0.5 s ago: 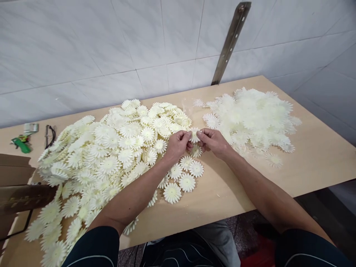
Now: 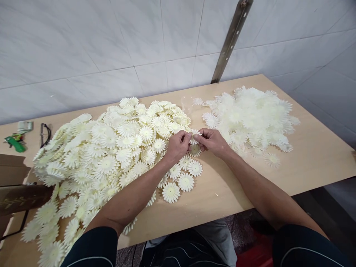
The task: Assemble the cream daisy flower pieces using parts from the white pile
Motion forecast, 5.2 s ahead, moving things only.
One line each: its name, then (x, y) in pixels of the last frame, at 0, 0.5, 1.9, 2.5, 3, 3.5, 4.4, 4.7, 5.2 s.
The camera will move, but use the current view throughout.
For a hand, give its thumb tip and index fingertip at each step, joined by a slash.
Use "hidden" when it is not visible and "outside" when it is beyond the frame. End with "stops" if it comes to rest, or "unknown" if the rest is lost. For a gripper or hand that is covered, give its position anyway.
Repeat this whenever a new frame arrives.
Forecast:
thin white daisy petal layer: hidden hidden hidden hidden (194, 136) (202, 127) hidden hidden hidden
left hand: (194, 131)/(190, 140) (193, 133)/(190, 140) (196, 132)/(192, 140) (195, 132)/(189, 139) (192, 134)/(188, 138) (185, 133)/(184, 137) (194, 134)/(192, 139) (194, 135)/(191, 139) (194, 132)/(190, 140)
right hand: (191, 136)/(200, 142) (190, 135)/(197, 139) (190, 132)/(202, 142) (193, 129)/(198, 138) (192, 130)/(195, 132) (206, 121)/(207, 127) (197, 130)/(203, 138) (192, 135)/(202, 142) (193, 132)/(203, 141)

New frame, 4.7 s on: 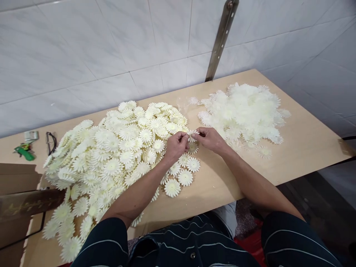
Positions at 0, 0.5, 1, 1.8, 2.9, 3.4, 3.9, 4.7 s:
left hand: (191, 134)/(188, 138) (190, 131)/(187, 138) (190, 131)/(186, 139) (187, 127)/(187, 136) (189, 136)/(187, 140) (194, 129)/(189, 137) (192, 131)/(187, 137) (188, 127)/(186, 136)

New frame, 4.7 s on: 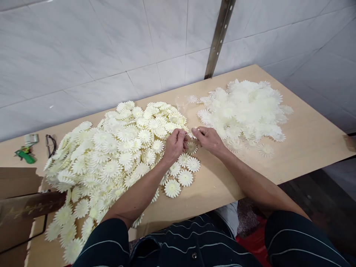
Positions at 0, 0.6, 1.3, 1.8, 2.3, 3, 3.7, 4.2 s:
left hand: (187, 127)/(186, 136) (188, 126)/(186, 135) (193, 131)/(186, 134) (190, 130)/(186, 131) (186, 133)/(187, 131) (192, 132)/(188, 134) stops
right hand: (189, 128)/(200, 140) (187, 130)/(196, 138) (192, 127)/(195, 139) (193, 131)/(191, 136) (187, 135)/(192, 138) (192, 134)/(190, 135) (186, 135)/(189, 136) (185, 137)/(190, 139)

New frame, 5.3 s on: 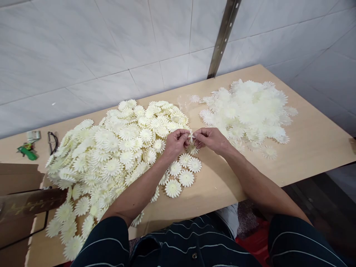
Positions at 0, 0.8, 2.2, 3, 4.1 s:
left hand: (193, 133)/(189, 133) (195, 134)/(189, 133) (195, 131)/(189, 138) (190, 128)/(183, 140) (193, 130)/(189, 135)
right hand: (189, 135)/(193, 139) (193, 131)/(195, 132) (186, 134)/(198, 144) (191, 130)/(195, 134) (187, 134)/(192, 134)

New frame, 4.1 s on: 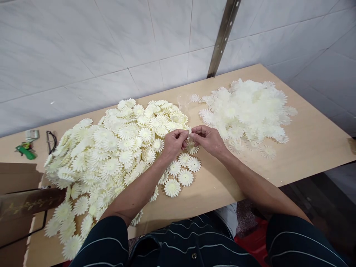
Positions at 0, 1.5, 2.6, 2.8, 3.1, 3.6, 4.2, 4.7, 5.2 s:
right hand: (187, 133)/(191, 133) (188, 133)/(200, 139) (188, 134)/(198, 143) (185, 134)/(196, 146) (185, 136)/(196, 147) (188, 132)/(205, 141) (195, 132)/(191, 131) (195, 133)/(189, 131) (194, 133)/(192, 127)

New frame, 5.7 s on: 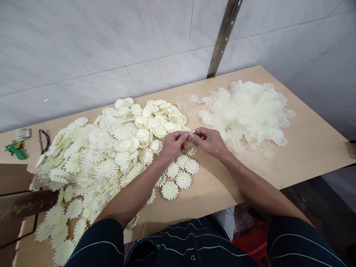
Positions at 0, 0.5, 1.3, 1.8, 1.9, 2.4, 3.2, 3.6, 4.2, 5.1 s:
cream daisy petal stack: (190, 133) (190, 133) (190, 135) (188, 131) (189, 131) (189, 132) (190, 134) (189, 133) (184, 130) (181, 127)
left hand: (193, 133)/(190, 136) (193, 130)/(188, 136) (191, 130)/(186, 136) (185, 126)/(181, 133) (186, 126)/(183, 133) (192, 131)/(185, 134) (190, 136)/(189, 138) (186, 132)/(184, 135) (184, 127)/(180, 133) (181, 124)/(176, 131)
right hand: (189, 134)/(191, 138) (189, 135)/(191, 138) (191, 131)/(193, 137) (192, 128)/(196, 134) (192, 128)/(196, 134) (192, 130)/(193, 134) (193, 132)/(193, 135) (194, 128)/(198, 135) (198, 130)/(201, 128) (197, 128)/(198, 130)

